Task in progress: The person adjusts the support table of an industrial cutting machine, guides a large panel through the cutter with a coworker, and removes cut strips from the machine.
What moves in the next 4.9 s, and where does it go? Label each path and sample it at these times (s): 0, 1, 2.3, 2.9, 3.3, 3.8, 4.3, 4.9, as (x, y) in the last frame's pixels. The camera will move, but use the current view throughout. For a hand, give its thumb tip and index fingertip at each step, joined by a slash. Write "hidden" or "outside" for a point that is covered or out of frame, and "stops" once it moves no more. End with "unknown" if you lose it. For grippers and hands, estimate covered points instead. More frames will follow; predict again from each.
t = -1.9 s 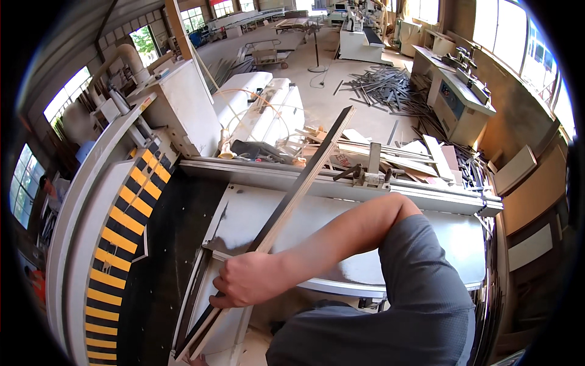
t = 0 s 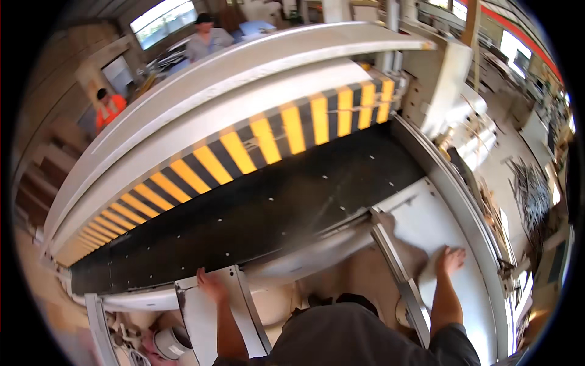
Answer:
large black panel: hidden hidden (141, 245) (204, 220) (240, 202) (310, 154) (328, 143) (331, 143)
left hand: (213, 274)/(202, 269) (205, 257)/(196, 254) (176, 249)/(163, 249) (190, 232)/(178, 229) (191, 227)/(176, 224) (256, 181)/(242, 179) (265, 166)/(258, 173) (264, 170)/(258, 175)

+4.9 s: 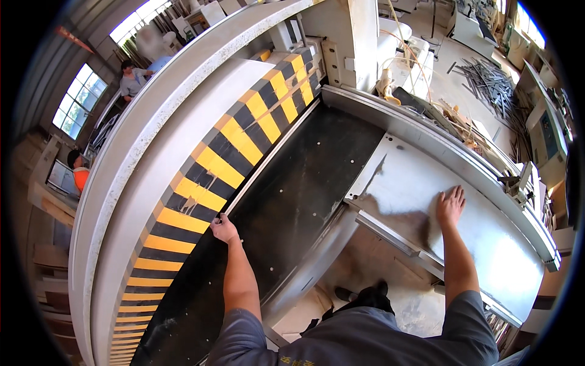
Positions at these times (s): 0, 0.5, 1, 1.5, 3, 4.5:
left hand: (222, 212)/(220, 219) (224, 216)/(222, 223) (234, 211)/(223, 218) (231, 206)/(221, 216) (266, 258)/(254, 250) (250, 262)/(238, 253)

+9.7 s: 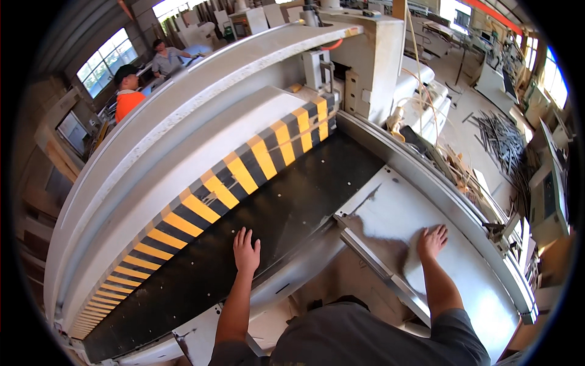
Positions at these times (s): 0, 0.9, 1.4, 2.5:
long black cut strip: hidden (276, 176) (279, 192) (486, 171)
left hand: (258, 240)/(250, 230) (278, 185)/(265, 176) (278, 209)/(269, 198) (272, 295)/(260, 279)

